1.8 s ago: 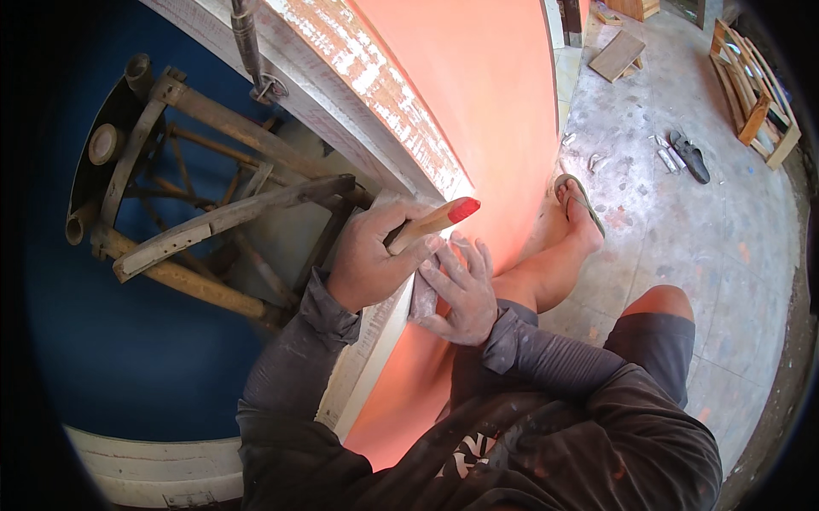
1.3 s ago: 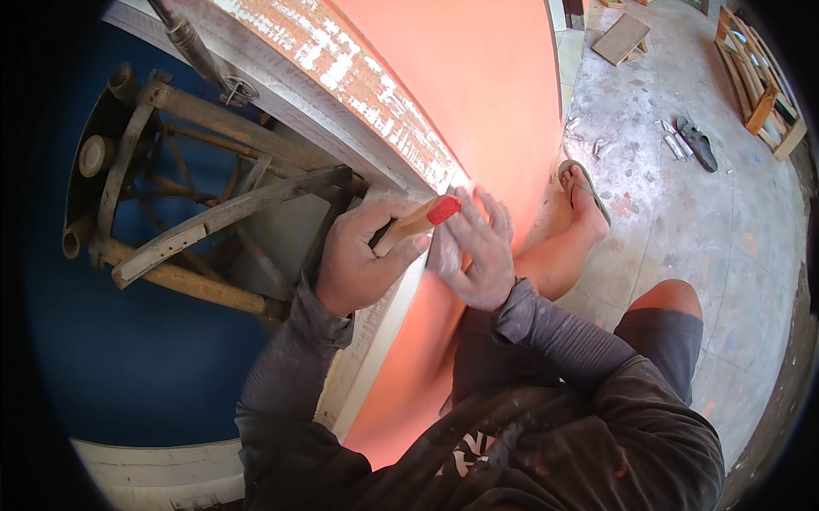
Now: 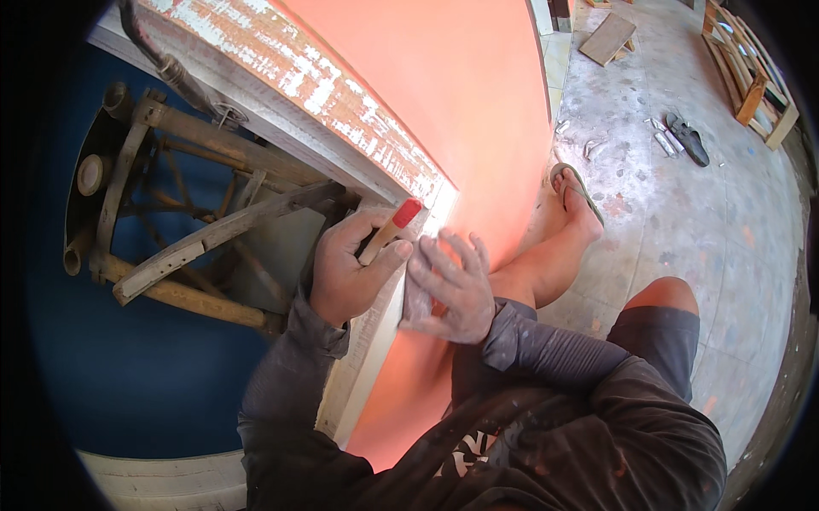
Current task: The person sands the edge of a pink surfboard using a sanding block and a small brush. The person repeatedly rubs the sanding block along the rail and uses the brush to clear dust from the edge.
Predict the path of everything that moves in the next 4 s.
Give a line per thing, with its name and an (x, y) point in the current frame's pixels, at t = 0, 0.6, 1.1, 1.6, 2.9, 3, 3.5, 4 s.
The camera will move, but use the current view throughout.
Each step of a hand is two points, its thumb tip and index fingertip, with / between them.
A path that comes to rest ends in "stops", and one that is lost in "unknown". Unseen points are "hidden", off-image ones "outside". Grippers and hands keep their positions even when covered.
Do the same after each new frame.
folded gray sandpaper pad: (418, 290) (443, 249) (417, 287) (416, 288) (424, 285) (425, 284) (443, 282) (441, 282)
right hand: (414, 305)/(420, 247) (424, 277)/(445, 219) (405, 325)/(423, 252) (411, 312)/(420, 254) (417, 298)/(425, 261) (416, 297)/(426, 261) (432, 289)/(433, 264) (424, 293)/(427, 264)

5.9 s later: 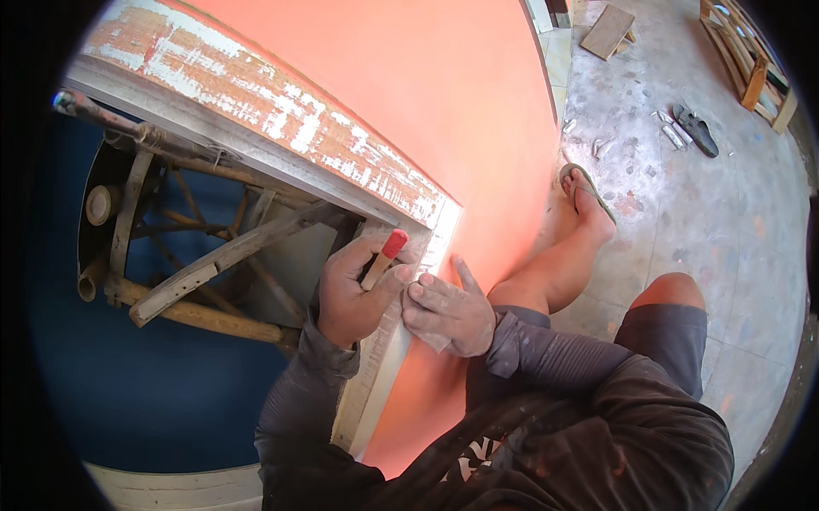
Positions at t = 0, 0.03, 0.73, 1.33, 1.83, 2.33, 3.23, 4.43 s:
wooden brush with red-tipped handle: (381, 263) (384, 264) (374, 256) (372, 249) (373, 246) (377, 239) stops
folded gray sandpaper pad: (427, 326) (427, 323) (420, 328) (434, 276) (418, 324) (431, 290) (443, 258) (437, 288)
left hand: (406, 268)/(403, 252) (406, 267)/(403, 252) (403, 259)/(401, 247) (402, 257)/(400, 238) (401, 254)/(398, 238) (402, 248)/(399, 229) stops
right hand: (425, 325)/(405, 305) (425, 322)/(406, 304) (420, 320)/(403, 301) (428, 278)/(427, 244) (420, 315)/(403, 291) (420, 294)/(411, 270) (440, 266)/(433, 228) (437, 290)/(424, 261)

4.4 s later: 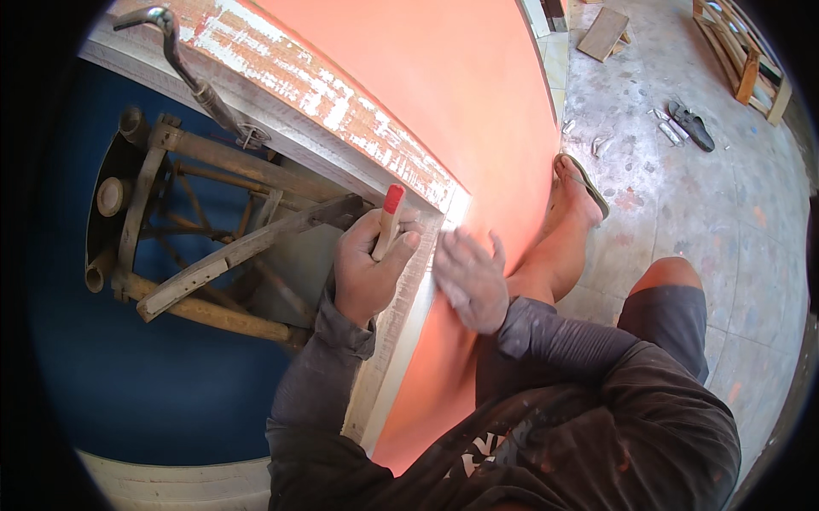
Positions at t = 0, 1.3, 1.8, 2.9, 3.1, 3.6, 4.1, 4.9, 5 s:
folded gray sandpaper pad: (448, 281) (456, 268) (458, 248) (461, 246) (431, 329) (439, 315) (461, 253) (456, 271) (463, 247)
right hand: (448, 283)/(436, 254) (446, 276)/(436, 246) (452, 263)/(439, 233) (453, 256)/(442, 226) (433, 324)/(416, 301) (442, 301)/(423, 285) (453, 268)/(442, 240) (454, 269)/(439, 247) (459, 253)/(447, 224)

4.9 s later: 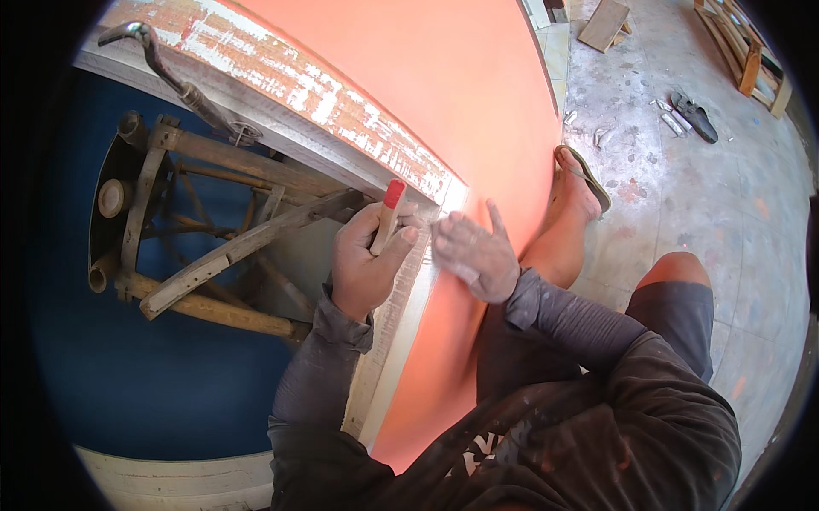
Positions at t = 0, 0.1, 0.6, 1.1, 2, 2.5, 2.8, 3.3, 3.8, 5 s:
folded gray sandpaper pad: (453, 263) (459, 239) (446, 273) (425, 319) (440, 296) (452, 259) (425, 326) (434, 311) (450, 269) (432, 309)
right hand: (452, 261)/(435, 239) (456, 245)/(443, 216) (441, 280)/(432, 244) (432, 307)/(412, 286) (442, 286)/(422, 267) (442, 271)/(430, 245) (431, 318)/(411, 300) (434, 302)/(415, 277) (447, 266)/(432, 241) (430, 307)/(414, 288)

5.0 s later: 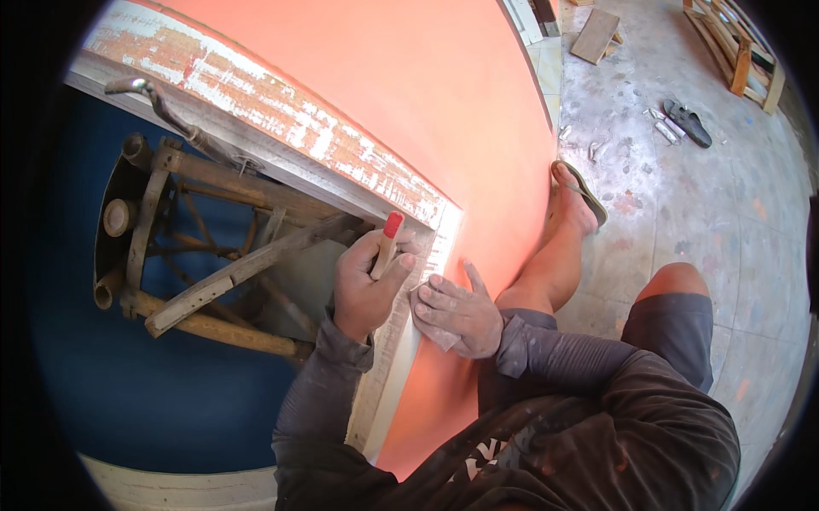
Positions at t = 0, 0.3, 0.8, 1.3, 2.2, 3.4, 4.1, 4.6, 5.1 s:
folded gray sandpaper pad: (433, 328) (442, 299) (437, 320) (433, 324) (430, 329) (459, 255) (433, 326) (442, 310) (447, 297)
right hand: (431, 326)/(415, 308) (437, 309)/(425, 286) (437, 318)/(420, 295) (434, 324)/(418, 303) (430, 329)/(412, 310) (451, 265)/(443, 233) (433, 323)/(414, 309) (440, 304)/(426, 284) (444, 295)/(430, 273)

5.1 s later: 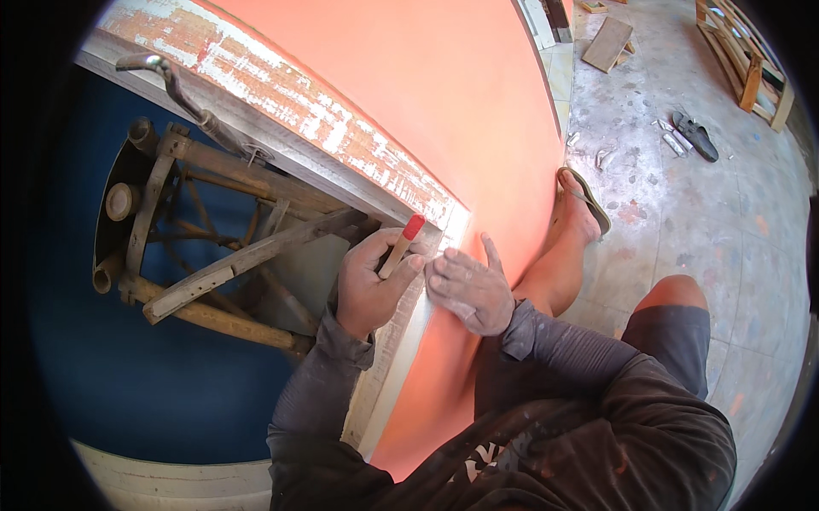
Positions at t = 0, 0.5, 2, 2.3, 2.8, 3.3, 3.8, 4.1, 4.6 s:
folded gray sandpaper pad: (448, 300) (445, 297) (447, 316) (446, 312) (457, 290) (454, 298) (456, 284) (432, 345) (437, 330)
right hand: (445, 297)/(432, 275) (440, 297)/(429, 276) (440, 313)/(431, 298) (439, 309)/(429, 293) (451, 290)/(440, 268) (450, 295)/(441, 276) (450, 283)/(440, 259) (436, 334)/(418, 321) (434, 327)/(421, 312)

